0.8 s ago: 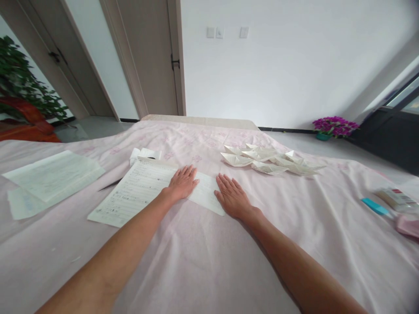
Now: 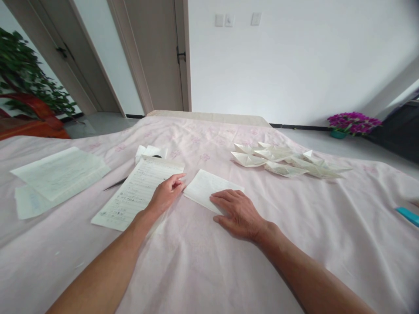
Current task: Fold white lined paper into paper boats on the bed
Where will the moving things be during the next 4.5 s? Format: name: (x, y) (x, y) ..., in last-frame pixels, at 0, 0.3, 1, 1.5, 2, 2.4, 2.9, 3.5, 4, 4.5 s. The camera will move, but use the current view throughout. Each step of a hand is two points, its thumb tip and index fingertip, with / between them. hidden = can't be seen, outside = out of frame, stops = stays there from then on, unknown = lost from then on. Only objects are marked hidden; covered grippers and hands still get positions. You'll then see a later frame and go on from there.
left hand: (183, 185)/(185, 175) (183, 183)/(185, 176) (186, 187)/(186, 179) (186, 192)/(190, 187) (187, 194)/(191, 190) (187, 192)/(194, 188) (222, 185)/(227, 181) (213, 183)/(215, 177) (215, 188)/(216, 176) (208, 187)/(204, 174)
right hand: (216, 218)/(210, 200) (216, 216)/(210, 200) (217, 214)/(210, 199) (218, 212)/(210, 200) (209, 211)/(202, 202) (201, 213)/(197, 202) (204, 213)/(204, 208) (209, 211)/(207, 209) (214, 199)/(216, 183) (232, 196)/(235, 182)

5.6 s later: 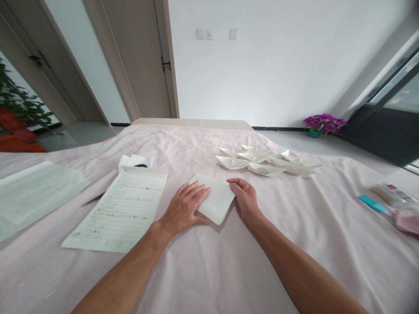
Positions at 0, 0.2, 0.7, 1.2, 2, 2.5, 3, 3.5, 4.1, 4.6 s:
left hand: (211, 224)/(210, 190) (200, 201)/(207, 190) (196, 200)/(208, 195) (194, 199)/(203, 194) stops
right hand: (231, 186)/(228, 183) (231, 185)/(227, 182) (220, 195)/(216, 190) (220, 200)/(212, 196) (220, 205)/(212, 201) stops

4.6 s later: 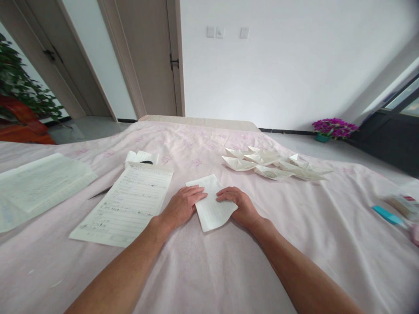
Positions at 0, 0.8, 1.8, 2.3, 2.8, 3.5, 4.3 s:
folded white lined paper: (211, 201) (212, 199) (211, 187) (211, 188) (211, 189) (212, 188) (211, 192)
left hand: (198, 201)/(207, 195) (202, 205)/(209, 198) (201, 196)/(199, 200) (201, 195)/(198, 201) (200, 194)/(197, 202) (198, 191)/(194, 201) (198, 196)/(196, 181)
right hand: (225, 206)/(217, 202) (224, 204)/(217, 201) (226, 195)/(223, 196) (226, 195)/(224, 198) (225, 195)/(225, 199) (224, 193)/(222, 189) (227, 192)/(227, 176)

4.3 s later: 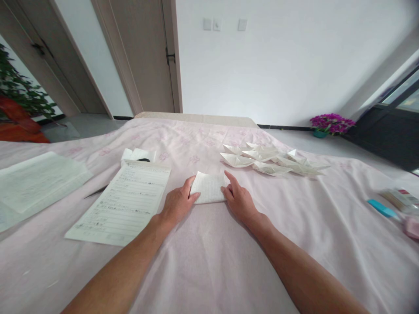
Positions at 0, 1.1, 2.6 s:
left hand: (197, 193)/(194, 178) (192, 194)/(199, 188) (192, 194)/(198, 189)
right hand: (225, 189)/(226, 173) (222, 191)/(217, 185) (221, 192)/(215, 189)

